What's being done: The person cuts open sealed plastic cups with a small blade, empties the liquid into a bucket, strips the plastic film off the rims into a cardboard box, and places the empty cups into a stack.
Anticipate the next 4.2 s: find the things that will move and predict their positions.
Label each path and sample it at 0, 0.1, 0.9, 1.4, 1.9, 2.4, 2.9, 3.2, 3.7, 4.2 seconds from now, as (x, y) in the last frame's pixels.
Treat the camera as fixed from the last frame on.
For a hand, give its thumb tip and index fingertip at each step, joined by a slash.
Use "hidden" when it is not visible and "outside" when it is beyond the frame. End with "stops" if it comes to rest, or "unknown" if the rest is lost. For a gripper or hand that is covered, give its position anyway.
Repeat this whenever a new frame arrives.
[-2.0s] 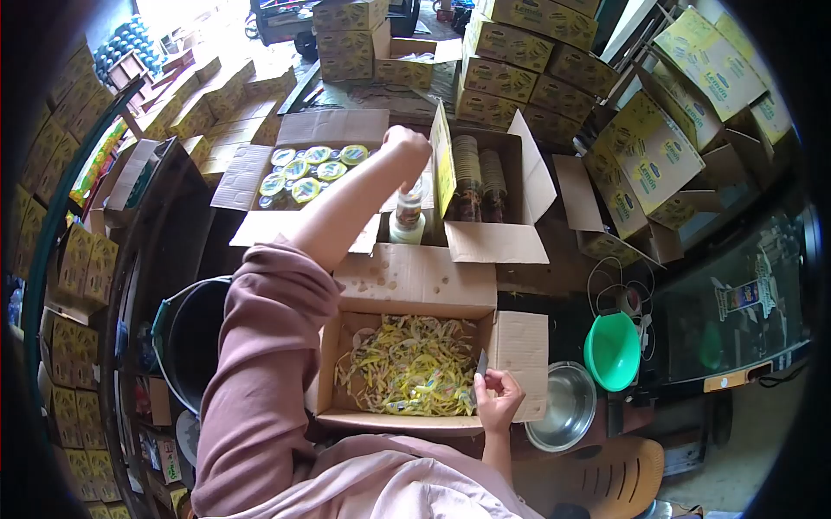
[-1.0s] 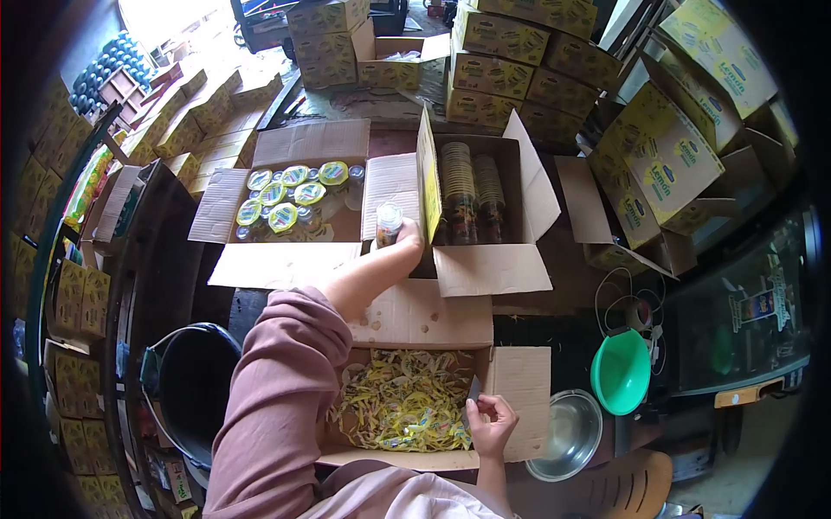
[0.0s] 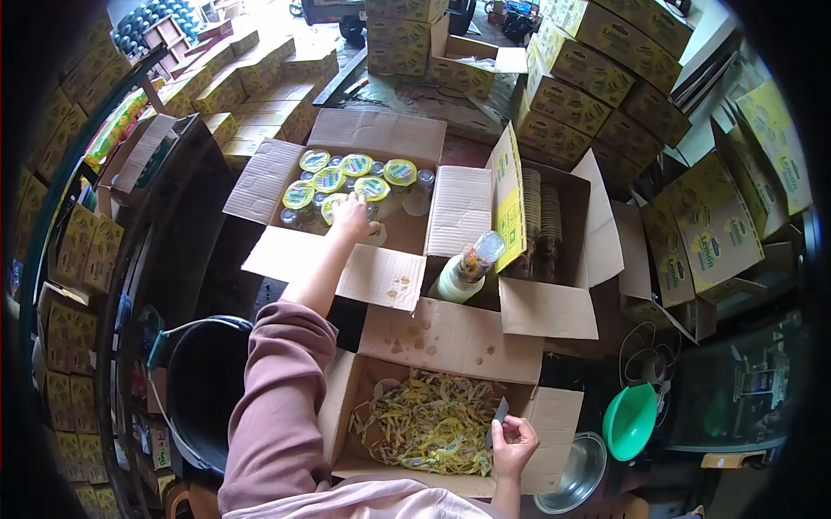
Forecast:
small metal blade: (501, 411) (500, 410) (504, 425) (449, 487) (344, 450) (193, 432) (187, 423) (188, 425) (197, 425) (203, 433)
plastic lemon drink cup with yellow rim: (336, 210) (338, 211) (350, 153) (193, 379) (218, 397) (215, 402) (210, 412) (212, 412) stops
left hand: (373, 225)/(358, 196) (380, 224)/(362, 193) (320, 168)/(325, 161) (180, 396)/(197, 376) (234, 419)/(209, 392) (230, 418)/(195, 396) (223, 419)/(181, 405) (224, 420)/(182, 405) (228, 421)/(184, 402) (230, 429)/(199, 397)
right hand: (496, 423)/(502, 422) (495, 422)/(500, 421) (498, 437)/(503, 437) (451, 486)/(457, 481) (339, 471)/(356, 438) (211, 445)/(191, 429) (208, 442)/(192, 428) (208, 442)/(197, 431) (221, 442)/(207, 432) (228, 444)/(209, 439)

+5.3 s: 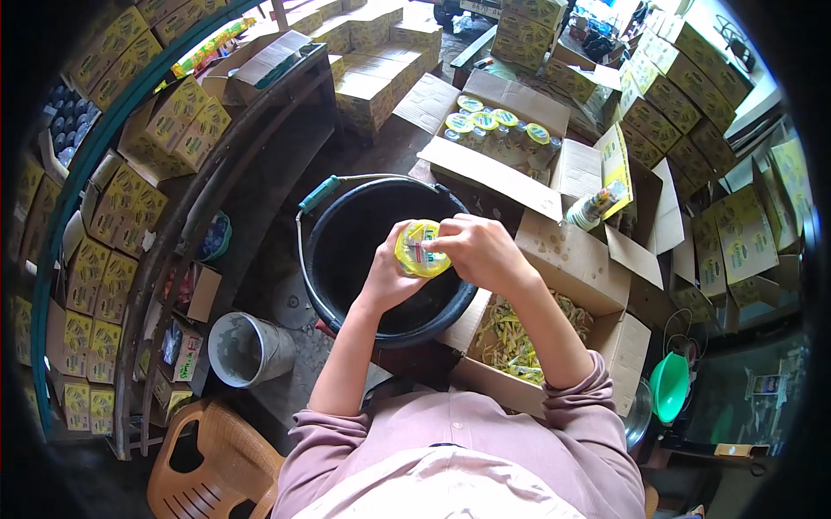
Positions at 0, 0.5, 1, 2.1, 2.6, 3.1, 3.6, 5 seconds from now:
small metal blade: (421, 243) (424, 246) (457, 251) (549, 326) (557, 335) (587, 391) (604, 405) (570, 372)
plastic lemon drink cup with yellow rim: (421, 250) (420, 250) (373, 270) (359, 244) (357, 246) (386, 271) (364, 294) (418, 253)
left hand: (442, 270)/(425, 228) (438, 268)/(423, 229) (393, 269)/(386, 238) (364, 271)/(366, 240) (364, 277)/(366, 240) (376, 298)/(369, 262) (360, 304)/(348, 283) (428, 268)/(416, 253)
right hand: (449, 255)/(430, 249) (446, 253)/(429, 248) (487, 257)/(471, 253) (552, 337)/(555, 323) (558, 347)/(565, 329) (584, 404)/(595, 389) (600, 416)/(610, 401) (562, 386)/(579, 367)

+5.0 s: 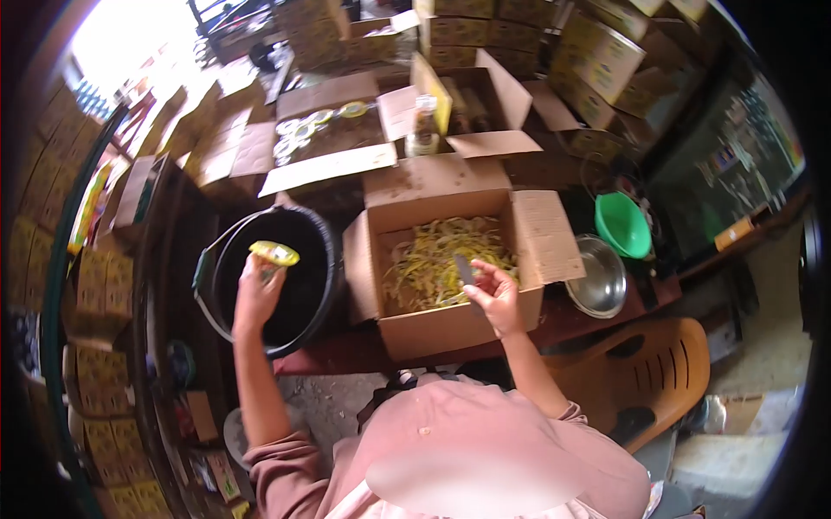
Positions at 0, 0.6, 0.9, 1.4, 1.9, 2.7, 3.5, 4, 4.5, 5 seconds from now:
small metal blade: (465, 271) (299, 252) (295, 252) (290, 251) (286, 259) (282, 239) (287, 231) (286, 222) (283, 221) (278, 233)
plastic lemon drink cup with yellow rim: (270, 263) (286, 273) (284, 272) (284, 273) (284, 274) (284, 271) (280, 256) (282, 259) (283, 268) (272, 292)
left hand: (282, 269)/(271, 265) (305, 274)/(264, 264) (306, 273)/(263, 261) (301, 273)/(267, 261) (301, 277)/(275, 260) (290, 277)/(291, 251) (284, 258)/(270, 237) (301, 260)/(278, 239) (298, 276)/(295, 252) (266, 308)/(294, 287)
right hand: (465, 287)/(471, 262) (327, 245)/(308, 243) (319, 246)/(302, 242) (315, 240)/(283, 230) (304, 243)/(272, 231) (292, 232)/(266, 216) (298, 229)/(287, 222) (296, 231)/(265, 211) (292, 231)/(264, 219) (288, 256)/(268, 250)

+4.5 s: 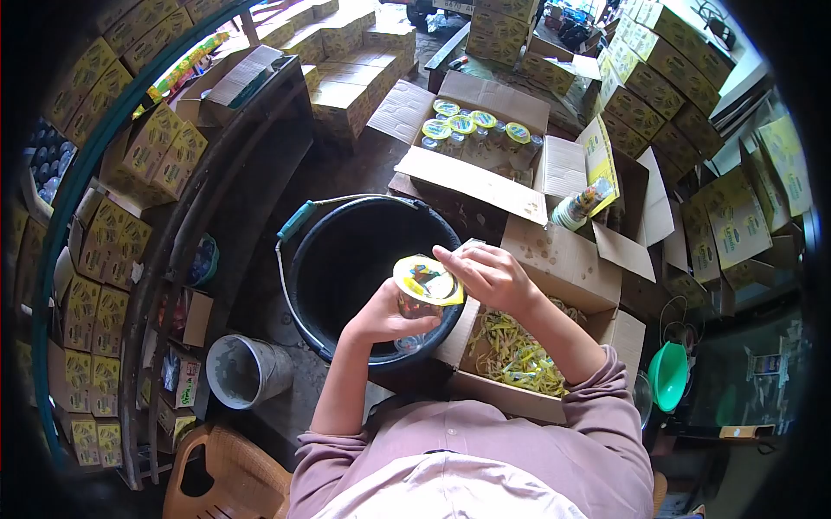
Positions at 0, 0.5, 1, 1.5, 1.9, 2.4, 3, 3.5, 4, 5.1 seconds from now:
small metal blade: (456, 258) (446, 273) (448, 265) (471, 250) (465, 256) (439, 278) (444, 278) (431, 276) (434, 283) (429, 292)
plastic lemon drink cup with yellow rim: (421, 302) (407, 336) (426, 274) (427, 283) (421, 301) (411, 303) (415, 302) (410, 303) (404, 316) (401, 324)
left hand: (437, 323)/(441, 291) (396, 356)/(432, 340) (451, 287)/(419, 248) (443, 296)/(426, 256) (445, 317)/(446, 283) (426, 320)/(438, 298) (433, 321)/(441, 277) (426, 321)/(438, 286) (409, 328)/(438, 295) (391, 329)/(436, 310)
right hand: (454, 270)/(438, 246) (442, 302)/(428, 287) (460, 267)/(444, 240) (464, 271)/(450, 241) (460, 277)/(443, 249) (453, 278)/(433, 250) (463, 271)/(438, 248) (450, 274)/(429, 247) (446, 282)/(423, 259) (443, 281)/(418, 254)

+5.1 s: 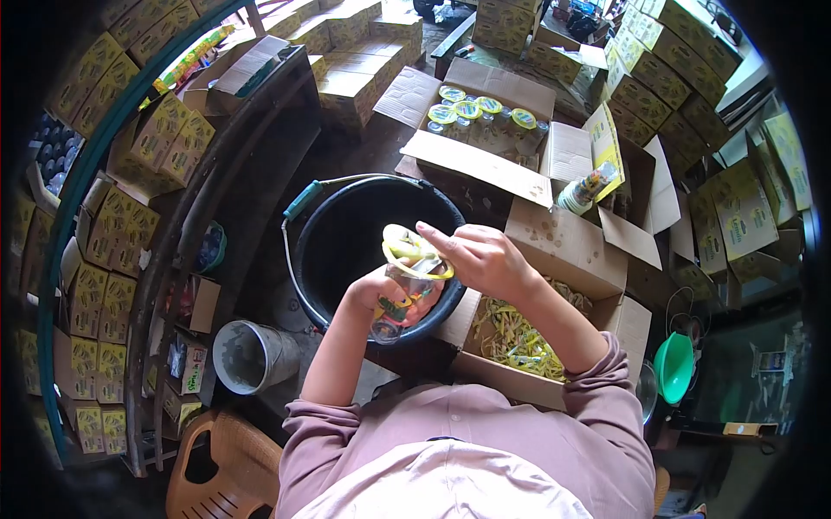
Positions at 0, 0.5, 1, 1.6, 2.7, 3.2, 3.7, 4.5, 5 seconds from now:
small metal blade: (431, 263) (424, 269) (452, 243) (464, 242) (542, 230) (481, 296) (475, 312) (472, 314) hidden
plastic lemon drink cup with yellow rim: (403, 296) (397, 300) (421, 268) (422, 259) (430, 286) (364, 250) (377, 257) (373, 263) (376, 266)
yellow plastic lid film: (403, 241) (397, 240) (419, 226) (419, 233) hidden (416, 262) (416, 262) hidden hidden
left hand: (392, 300)/(438, 282) (382, 291)/(432, 290) (420, 281)/(422, 223) (455, 274)/(438, 243) (461, 315)/(440, 259) (392, 252)/(361, 228) (406, 260)/(376, 234) (407, 265)/(371, 238) (404, 271)/(364, 239)
right hand: (445, 253)/(419, 224) (439, 259)/(418, 232) (463, 243)/(442, 212) (476, 235)/(454, 205) (537, 244)/(542, 236) (477, 299)/(489, 280) (469, 312)/(487, 291) (470, 311)/(490, 288) (414, 255)/(406, 240)

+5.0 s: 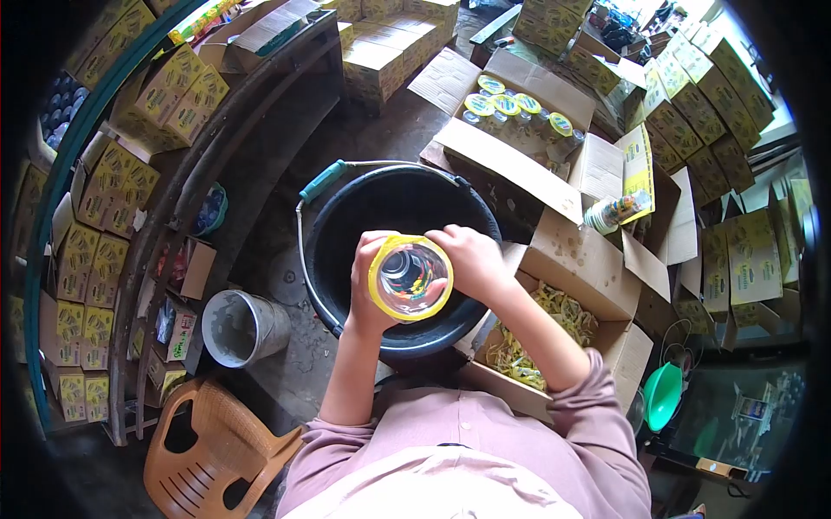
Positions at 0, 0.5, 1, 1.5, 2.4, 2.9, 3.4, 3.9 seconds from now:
plastic lemon drink cup with yellow rim: (409, 276) (404, 261) (403, 258) (409, 264) stops
yellow plastic lid film: hidden hidden hidden hidden (465, 260) (548, 277) (661, 412) (658, 411)
left hand: (438, 284)/(402, 245) (435, 278)/(404, 230) (435, 275)/(403, 229) (439, 278)/(406, 237) (439, 268)/(403, 239) (440, 267)/(407, 241) (438, 269)/(414, 241) (440, 269)/(423, 237)
right hand: (441, 259)/(435, 241) (417, 278)/(410, 264) (415, 277)/(417, 270) (453, 276)/(462, 277) (480, 266)/(477, 259) (556, 287)/(558, 274) (658, 418)/(663, 417) (656, 415)/(659, 413)

